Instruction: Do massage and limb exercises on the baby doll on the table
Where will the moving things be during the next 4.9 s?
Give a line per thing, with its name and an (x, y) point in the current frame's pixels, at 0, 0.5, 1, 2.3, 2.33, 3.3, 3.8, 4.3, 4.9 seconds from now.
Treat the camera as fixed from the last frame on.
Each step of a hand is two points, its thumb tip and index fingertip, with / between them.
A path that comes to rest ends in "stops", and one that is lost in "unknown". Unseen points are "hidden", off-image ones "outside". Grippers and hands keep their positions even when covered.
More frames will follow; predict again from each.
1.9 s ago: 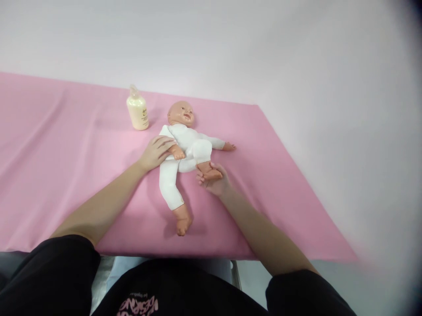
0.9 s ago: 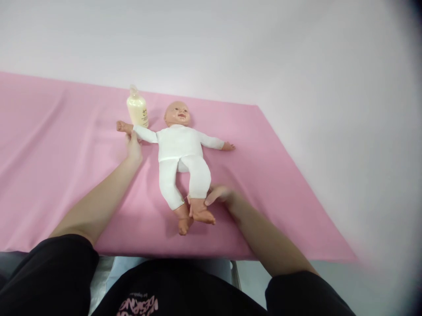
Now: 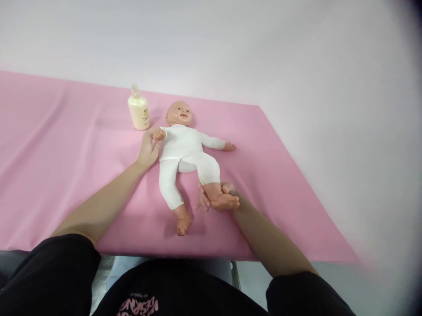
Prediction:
left hand: (160, 141)/(159, 130) (172, 152)/(179, 146) (166, 144)/(167, 135) (159, 138)/(153, 127) (161, 141)/(158, 131) (139, 130)/(134, 128) (145, 134)/(148, 131) (160, 155)/(165, 157) (175, 183)/(185, 188)

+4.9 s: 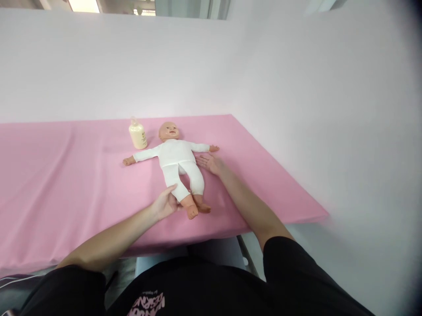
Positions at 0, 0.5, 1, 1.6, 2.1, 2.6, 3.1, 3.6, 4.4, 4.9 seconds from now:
left hand: (178, 184)/(186, 187) (182, 199)/(191, 201) (180, 198)/(187, 199) (175, 210)/(183, 214) (162, 169)/(173, 175) (169, 197)/(182, 201) (172, 215)/(180, 218) (151, 185)/(162, 195) (164, 184)/(174, 194) (164, 214)/(174, 215)
right hand: (206, 153)/(199, 154) (209, 146)/(205, 145) (210, 144)/(205, 143) (211, 141)/(215, 136) (187, 155)/(187, 145) (194, 150)/(196, 140) (207, 146)/(212, 141) (198, 147)/(204, 136) (195, 150)/(198, 139) (208, 146)/(215, 140)

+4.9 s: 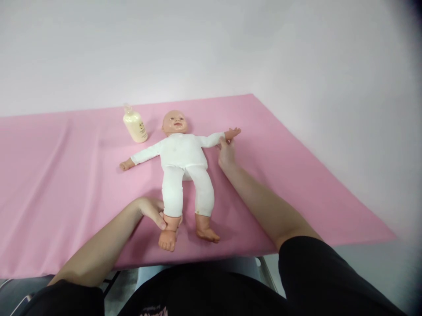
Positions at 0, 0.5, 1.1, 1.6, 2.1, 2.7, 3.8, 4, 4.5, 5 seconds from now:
left hand: (161, 233)/(175, 229) (156, 166)/(164, 179) (163, 177)/(173, 191) (163, 241)/(176, 234) (164, 173)/(173, 186) (164, 166)/(172, 176) (160, 235)/(176, 225) (150, 197)/(164, 204) (158, 167)/(165, 177) (160, 184)/(171, 194)
right hand: (220, 137)/(230, 129) (197, 153)/(195, 139) (197, 151)/(195, 139) (221, 136)/(227, 131) (210, 140)/(220, 125) (193, 155)/(185, 150) (223, 138)/(227, 133) (220, 135)/(230, 125) (195, 155)/(189, 144) (197, 150)/(196, 136)

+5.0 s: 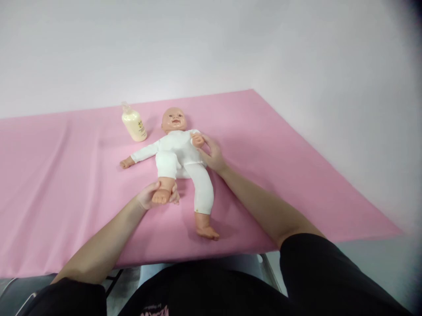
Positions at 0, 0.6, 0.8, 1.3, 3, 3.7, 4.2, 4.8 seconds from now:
left hand: (159, 182)/(171, 192) (165, 231)/(177, 224) (165, 232)/(179, 224) (158, 231)/(176, 229) (169, 232)/(181, 225) (158, 164)/(164, 179) (163, 172)/(173, 185) (165, 236)/(177, 228)
right hand: (197, 148)/(196, 134) (227, 131)/(226, 127) (227, 131)/(225, 127) (226, 132)/(227, 128) (225, 133)/(226, 130) (199, 147)/(201, 134) (194, 152)/(188, 145) (222, 135)/(226, 130)

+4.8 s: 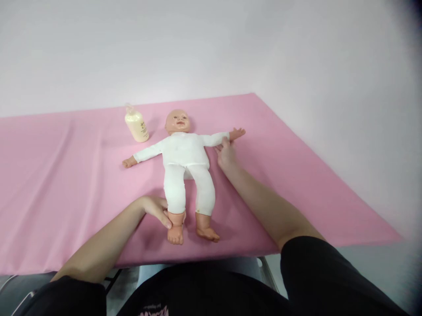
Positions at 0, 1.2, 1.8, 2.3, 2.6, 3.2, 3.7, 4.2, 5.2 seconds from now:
left hand: (166, 236)/(177, 228) (162, 163)/(173, 179) (162, 176)/(173, 191) (169, 230)/(179, 226) (165, 225)/(180, 223) (156, 162)/(162, 179) (162, 162)/(170, 180) (159, 202)/(172, 214) (159, 191)/(171, 204)
right hand: (223, 137)/(227, 132) (195, 154)/(188, 148) (199, 148)/(200, 136) (225, 137)/(227, 134) (224, 137)/(227, 133) (201, 148)/(202, 135) (194, 154)/(188, 148) (216, 135)/(222, 128) (217, 135)/(221, 130)

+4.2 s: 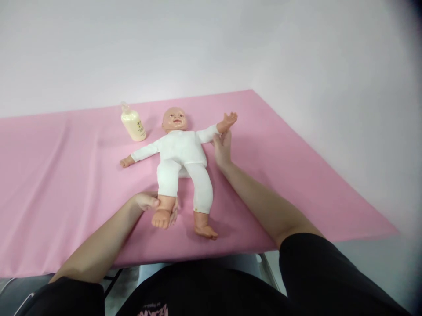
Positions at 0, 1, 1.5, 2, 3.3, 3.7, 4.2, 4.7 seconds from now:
left hand: (156, 203)/(170, 213) (156, 191)/(170, 204) (160, 163)/(168, 181) (161, 181)/(169, 194) (153, 161)/(163, 178) (161, 164)/(169, 181) (163, 218)/(177, 220) (166, 219)/(179, 220)
right hand: (214, 133)/(220, 125) (215, 133)/(219, 128) (193, 153)/(189, 145) (199, 145)/(202, 131) (194, 153)/(190, 144) (193, 154)/(187, 147) (216, 133)/(220, 127) (220, 134)/(223, 131)

